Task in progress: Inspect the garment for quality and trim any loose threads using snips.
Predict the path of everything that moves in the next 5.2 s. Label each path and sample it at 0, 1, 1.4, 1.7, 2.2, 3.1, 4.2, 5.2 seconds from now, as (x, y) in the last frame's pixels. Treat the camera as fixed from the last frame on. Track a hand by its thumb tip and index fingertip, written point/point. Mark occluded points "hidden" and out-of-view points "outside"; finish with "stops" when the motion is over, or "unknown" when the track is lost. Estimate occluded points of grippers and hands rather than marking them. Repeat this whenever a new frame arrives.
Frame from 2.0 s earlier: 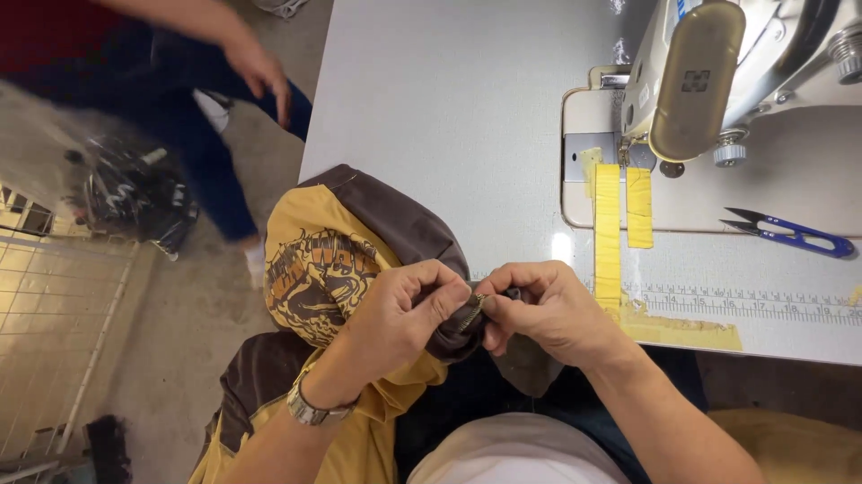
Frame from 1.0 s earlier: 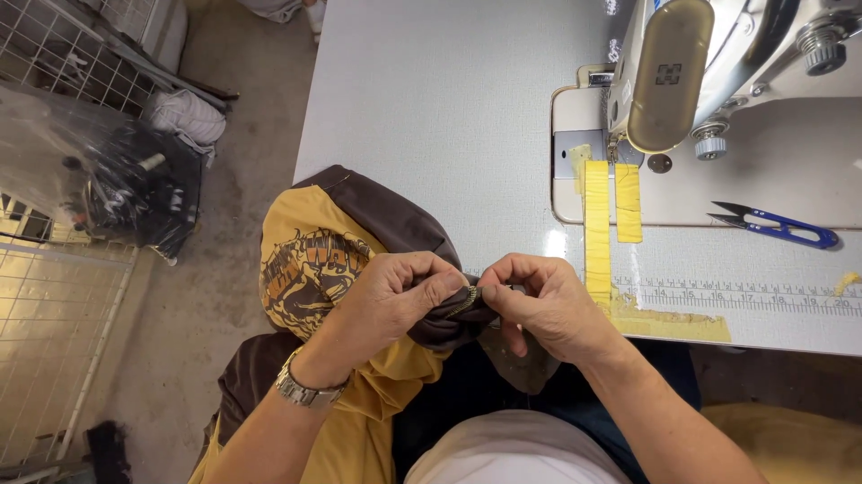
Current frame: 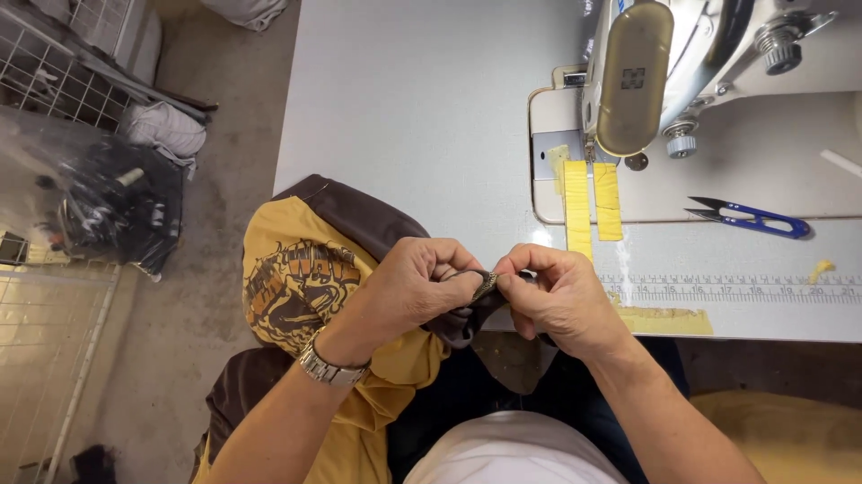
yellow and brown T-shirt: (337, 309) (334, 314) (405, 340) (421, 344) (423, 345) (425, 345) (357, 370) (349, 463)
left hand: (479, 284)/(480, 286) (470, 289)/(484, 257) (525, 277)/(524, 285) (528, 260)/(533, 259) (530, 266)/(537, 260) (528, 281)/(534, 280) outside (335, 433)/(331, 455)
right hand: (497, 284)/(501, 286) (502, 294)/(486, 284) (559, 276)/(547, 270) (562, 268)/(552, 262) (565, 264)/(550, 250) (553, 282)/(548, 276) (564, 419)/(575, 416) outside

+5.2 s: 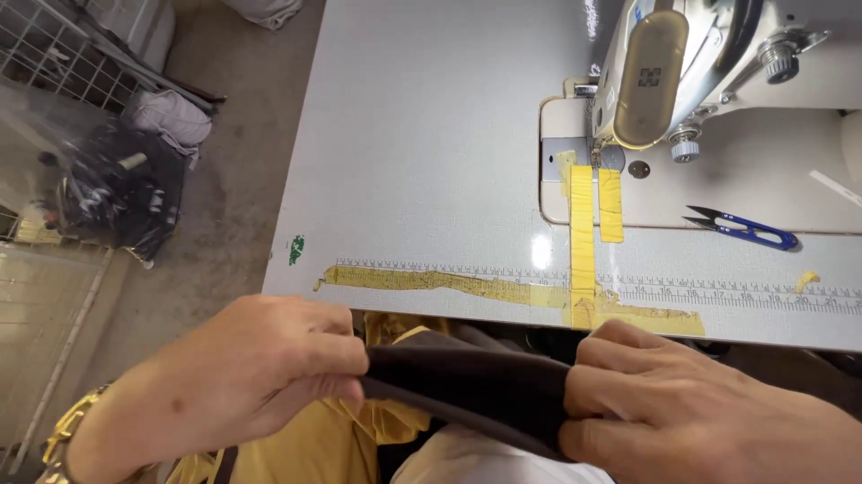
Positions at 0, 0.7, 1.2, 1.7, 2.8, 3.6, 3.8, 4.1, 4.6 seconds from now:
yellow and brown T-shirt: (370, 410) (380, 396) (413, 373) (397, 364) (385, 379) (335, 409) (340, 407) (359, 395) (379, 377)
left hand: (358, 382)/(350, 405) (352, 353)/(385, 367) (400, 389)/(409, 383) (335, 261)/(341, 259) (367, 317)/(382, 311) (385, 342)/(393, 334) (383, 336)/(375, 335) (375, 316)/(383, 310) (418, 279)/(407, 280)
right hand: (571, 459)/(576, 456) (525, 291)/(538, 300) (576, 294)/(569, 281) (537, 309)/(539, 318) (541, 315)/(552, 314) (566, 296)/(546, 298) (580, 296)/(562, 309) (549, 297)/(560, 302) (571, 284)/(574, 288)

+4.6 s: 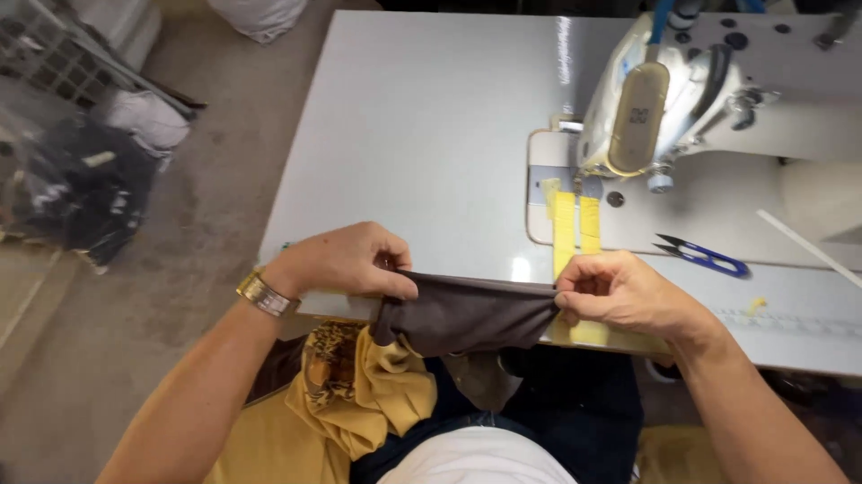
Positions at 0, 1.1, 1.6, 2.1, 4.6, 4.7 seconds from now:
yellow and brown T-shirt: (370, 383) (254, 428) outside outside outside (8, 262)
left hand: (415, 287)/(403, 288) (173, 334)/(171, 293) unknown
right hand: (556, 299)/(559, 303) (405, 181)/(403, 177) unknown

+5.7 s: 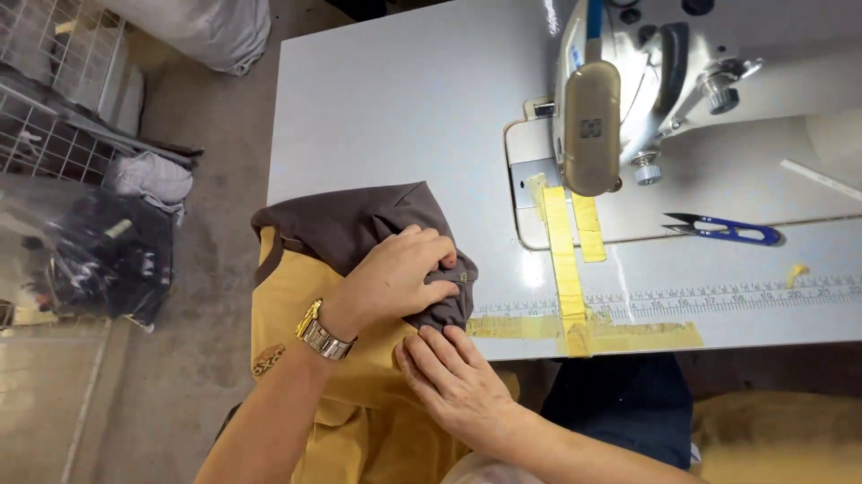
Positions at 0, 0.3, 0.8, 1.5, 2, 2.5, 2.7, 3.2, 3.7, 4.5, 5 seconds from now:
yellow and brown T-shirt: (350, 350) (364, 347) (381, 339) (400, 335) (397, 343) (392, 345) (392, 345) (397, 366) (395, 361) (390, 362) (387, 367)
left hand: (453, 286)/(444, 275) (457, 280)/(465, 288) (480, 275)/(483, 283) (481, 257)/(480, 278) (469, 270)/(470, 283) (468, 304)/(471, 305) (464, 310)/(470, 309) (454, 299)/(460, 294) (445, 290)/(443, 288) (459, 295)/(456, 307) (445, 307)/(454, 291)
right hand: (417, 364)/(398, 348) (423, 365)/(404, 346) (431, 364)/(413, 345) (487, 287)/(486, 253) (484, 282)/(477, 274) (475, 287)/(475, 302) (473, 293)/(476, 308) (485, 300)/(481, 285) (489, 291)/(482, 296) (480, 311)/(469, 323) (478, 316)/(470, 312)

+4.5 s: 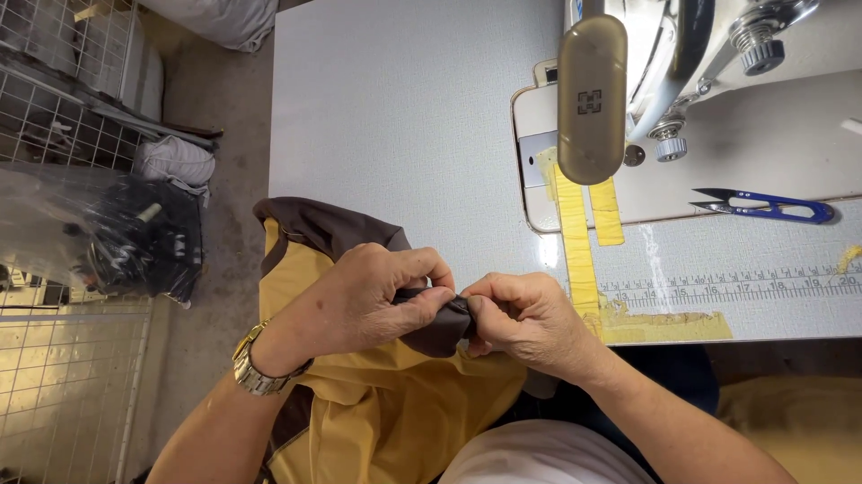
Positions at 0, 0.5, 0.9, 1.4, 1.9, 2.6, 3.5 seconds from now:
yellow and brown T-shirt: (370, 363) (367, 369) (359, 351) (351, 327) (347, 329) (347, 330) (318, 392)
left hand: (441, 294)/(438, 306) (425, 307)/(434, 290) (418, 316)/(433, 333) (424, 336)/(444, 352) (456, 347)/(473, 343) (456, 322)/(473, 316) (217, 275)/(198, 221)
right hand: (468, 307)/(457, 320) (466, 312)/(458, 308) (481, 306)/(482, 314) (488, 322)/(488, 324) (487, 316)/(487, 307) (480, 303)/(492, 292) (421, 361)/(419, 305)

